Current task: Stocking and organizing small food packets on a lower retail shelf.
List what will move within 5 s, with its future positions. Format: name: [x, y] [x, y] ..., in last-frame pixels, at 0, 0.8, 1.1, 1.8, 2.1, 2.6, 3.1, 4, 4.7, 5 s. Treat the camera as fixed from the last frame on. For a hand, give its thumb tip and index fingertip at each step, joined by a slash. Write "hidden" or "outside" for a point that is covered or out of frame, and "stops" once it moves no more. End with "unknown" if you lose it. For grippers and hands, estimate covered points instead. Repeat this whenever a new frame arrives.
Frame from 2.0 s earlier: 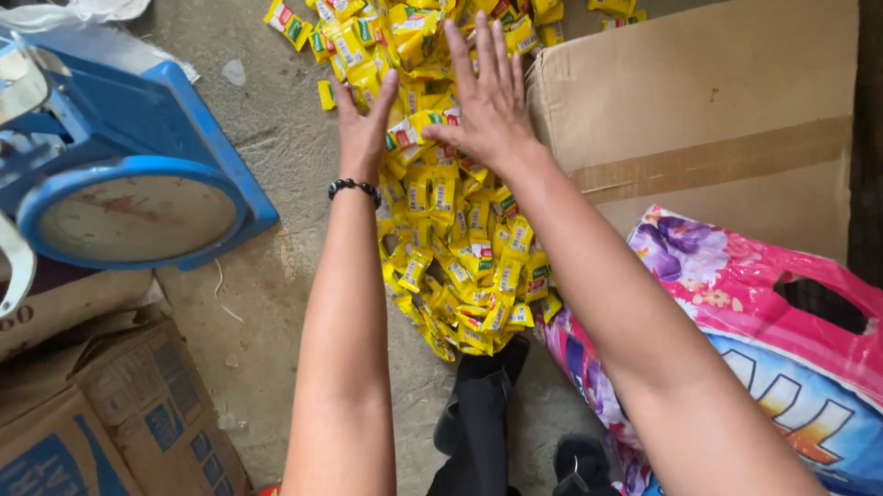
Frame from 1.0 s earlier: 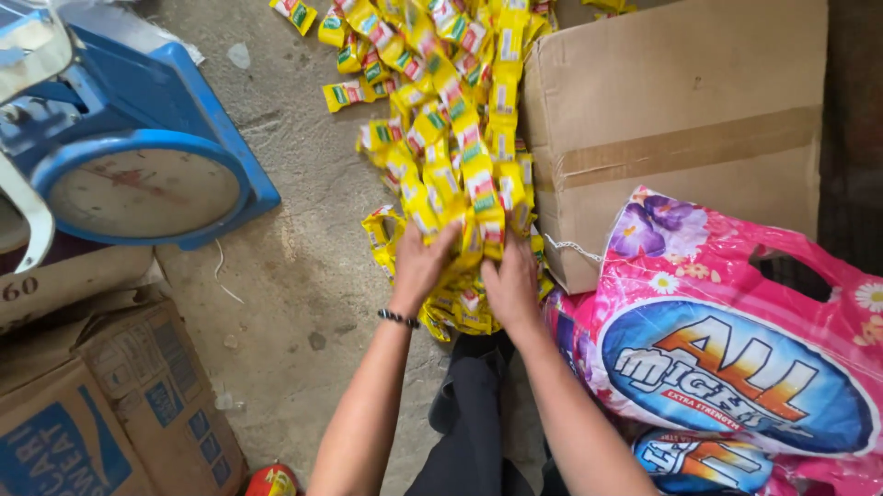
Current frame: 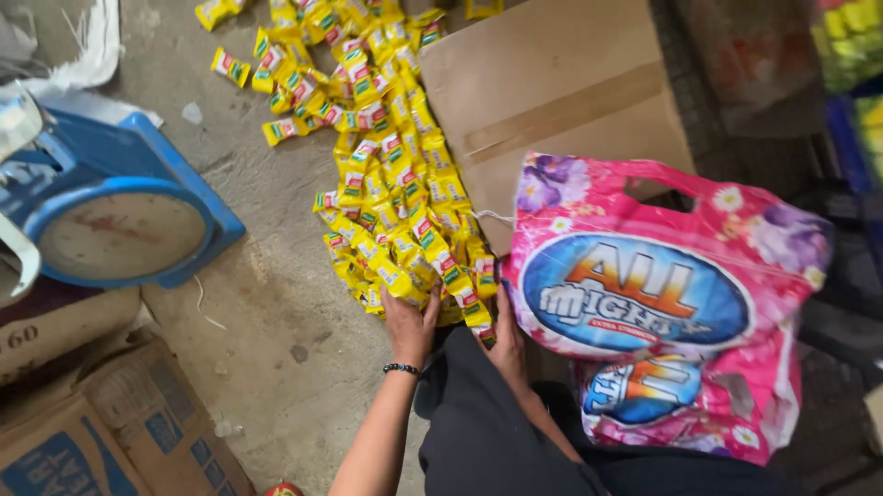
bunch of yellow Knorr packet strips: [407, 227] [413, 247] stops
strip of yellow Knorr packets: hidden hidden hidden hidden hidden hidden [566, 373] outside outside outside
right hand: [470, 327]/[503, 286] [505, 312]/[518, 279] [561, 295]/[570, 270] [622, 395]/[626, 375] [630, 461]/[632, 442] outside outside outside outside outside

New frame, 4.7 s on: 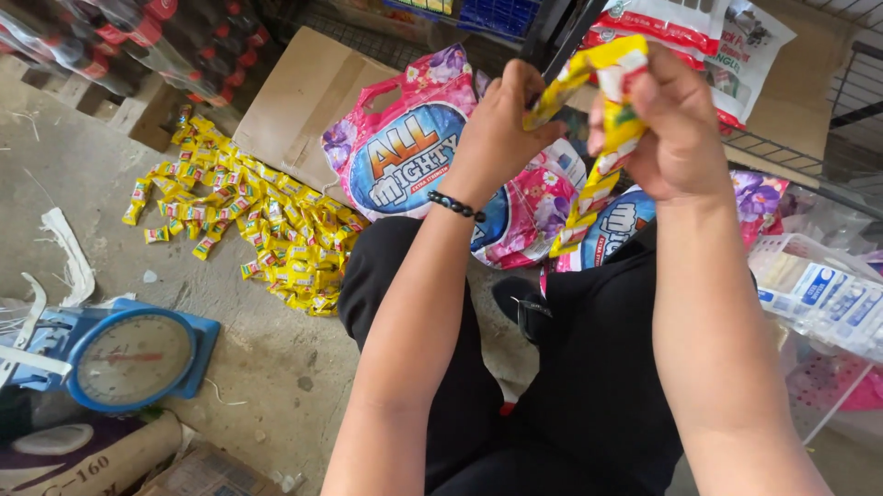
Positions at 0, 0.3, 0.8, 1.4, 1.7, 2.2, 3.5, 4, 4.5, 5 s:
strip of yellow Knorr packets: [618, 96] [751, 67] [552, 113] [601, 120] [676, 44] [660, 47] [482, 104] [469, 115] [465, 106] [558, 129]
left hand: [563, 128]/[534, 87] [511, 133]/[509, 120] [529, 91]/[530, 52] [558, 90]/[556, 68] [536, 119]/[536, 103] [504, 68]/[513, 51] [424, 24]/[416, 8] [356, 28]/[349, 11] [332, 35]/[330, 23] [508, 49]/[512, 44]
right hand: [648, 85]/[620, 76] [819, 82]/[737, 86] [570, 156]/[579, 126] [614, 86]/[609, 68] [715, 61]/[688, 44] [750, 36]/[718, 47] [528, 176]/[514, 173] [559, 214]/[557, 189] [617, 191]/[603, 130] [671, 136]/[684, 120]

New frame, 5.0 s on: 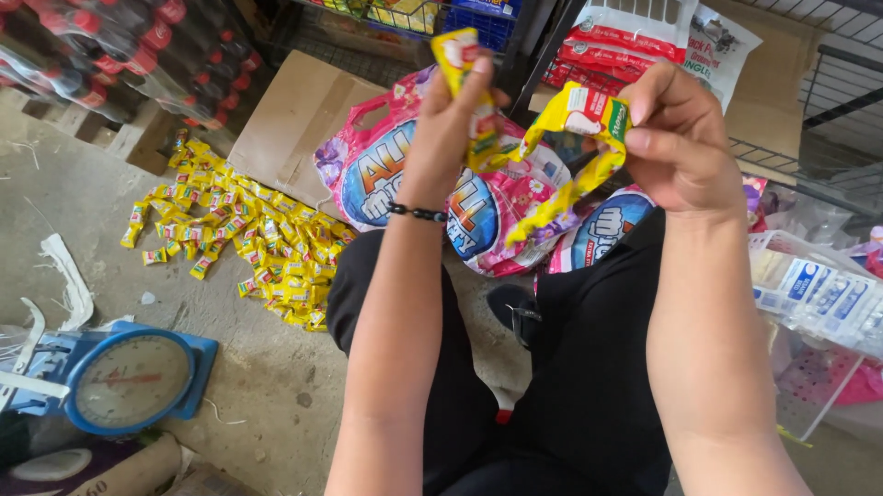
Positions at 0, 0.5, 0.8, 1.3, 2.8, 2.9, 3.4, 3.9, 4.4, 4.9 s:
strip of yellow Knorr packets: [531, 138] [526, 113] [522, 114] [520, 112] [444, 121] [436, 122] [429, 132] [464, 132] [505, 139] [513, 109]
left hand: [481, 66]/[485, 61] [484, 62]/[518, 57] [475, 65]/[513, 53] [488, 69]/[506, 58] [367, 54]/[391, 65] [353, 58]/[378, 67] [306, 64]/[337, 67] [350, 52]/[351, 51] [459, 55]/[439, 41] [496, 75]/[484, 57]
right hand: [633, 139]/[644, 124] [565, 120]/[578, 106] [548, 110]/[557, 87] [536, 90]/[548, 69] [505, 203]/[492, 183] [510, 213]/[492, 187] [551, 215]/[529, 193] [611, 193]/[587, 150] [625, 150]/[621, 104] [579, 109]/[576, 43]

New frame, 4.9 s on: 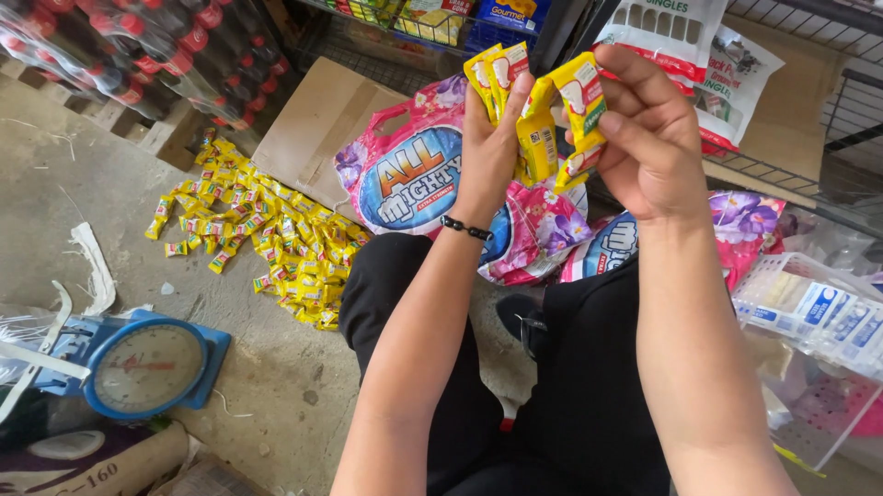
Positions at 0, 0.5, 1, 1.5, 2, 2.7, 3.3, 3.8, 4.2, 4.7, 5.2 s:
strip of yellow Knorr packets: [538, 117] [542, 117] [525, 117] [525, 129] [520, 124] [544, 147] [739, 127] [859, 112] [859, 102] [789, 123] [787, 125]
left hand: [523, 85]/[511, 67] [508, 87]/[519, 78] [541, 93]/[516, 91] [529, 94]/[526, 95] [497, 97]/[537, 101] [518, 126]/[544, 130] [719, 141]/[715, 130] [827, 143]/[822, 128] [840, 88]/[802, 112] [827, 104]/[774, 139] [794, 165]/[770, 162]
right hand: [604, 120]/[605, 56] [578, 101]/[589, 70] [555, 97]/[558, 78] [551, 108]/[524, 103] [523, 125]/[550, 91] [537, 152]/[552, 114] [739, 122]/[755, 95] [858, 88]/outside [840, 100]/outside [790, 143]/[791, 139] [784, 156]/[788, 140]

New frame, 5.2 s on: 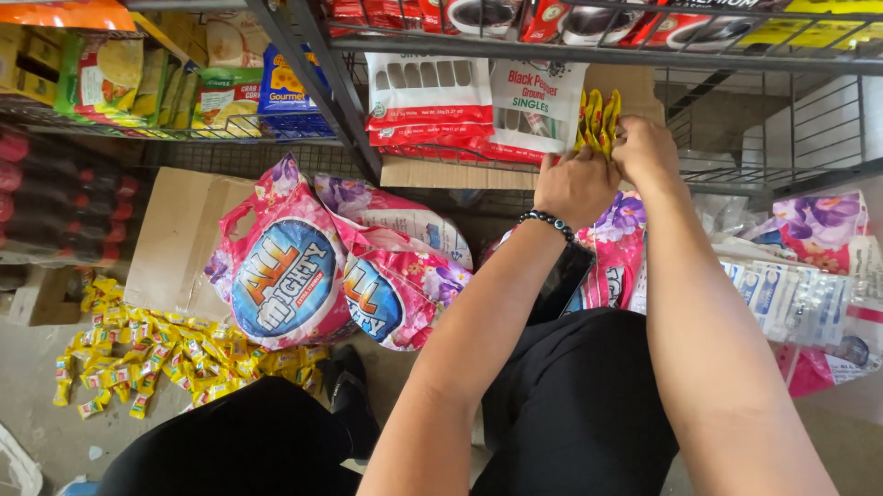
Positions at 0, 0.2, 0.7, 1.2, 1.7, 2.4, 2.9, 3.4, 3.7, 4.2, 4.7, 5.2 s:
strip of yellow Knorr packets: [597, 124] [606, 128] [605, 140] stops
strip of yellow Knorr packets: hidden hidden hidden hidden hidden [230, 441] [227, 439] [90, 439] [24, 430] [116, 376] [230, 355] [268, 288]
left hand: [610, 167]/[596, 163] [599, 182]/[595, 148] [445, 283]/[440, 259] [215, 411]/[195, 369] outside/[202, 493] [278, 443]/[270, 449] [237, 450]/[229, 453] [108, 449]/[94, 450] [84, 433]/[62, 415] [80, 399]/[58, 382] [209, 359]/[180, 319] [258, 317]/[285, 291]
right hand: [618, 143]/[616, 126] [627, 136]/[628, 123] [529, 188]/[525, 165] [361, 325]/[343, 296] [252, 408]/[255, 397] [244, 419]/[222, 422] [241, 420]/[213, 425] [89, 430]/[59, 429] [0, 415]/outside [138, 332]/[118, 312] [249, 371]/[243, 336] [277, 271]/[267, 269]

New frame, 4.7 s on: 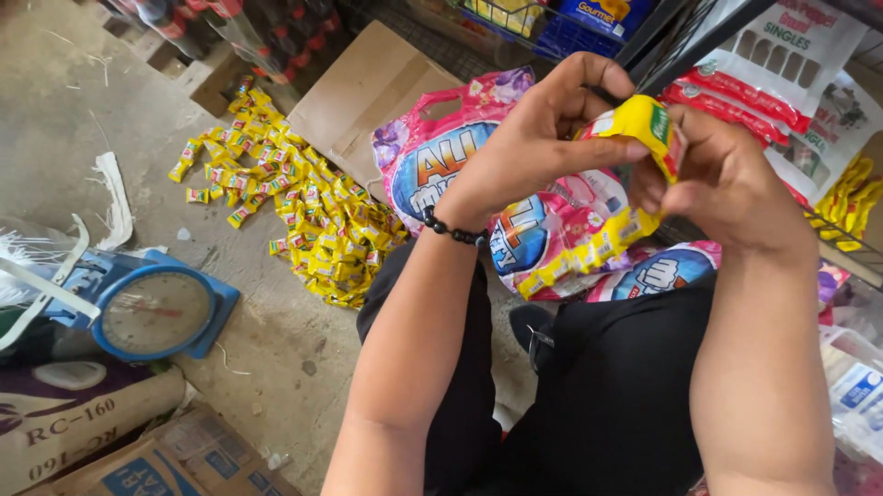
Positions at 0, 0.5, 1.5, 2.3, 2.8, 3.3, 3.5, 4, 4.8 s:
strip of yellow Knorr packets: [648, 158] [671, 126] [566, 131] [460, 148] [537, 179] [571, 132] [576, 124] [587, 125] [591, 112]
left hand: [633, 151]/[629, 101] [621, 149]/[631, 144] [553, 54]/[551, 42] [347, 23]/[360, 22] [422, 29]/[444, 20] [528, 64]/[561, 57] [539, 72]/[572, 62] [544, 76]/[584, 64] [640, 120]/[589, 58]
right hand: [668, 181]/[660, 150] [758, 106]/[717, 103] [575, 141]/[599, 102] [561, 256]/[541, 217] [631, 216]/[629, 161] [611, 151]/[608, 94] [608, 137]/[620, 101] [611, 126]/[632, 94] [629, 106]/[642, 94]

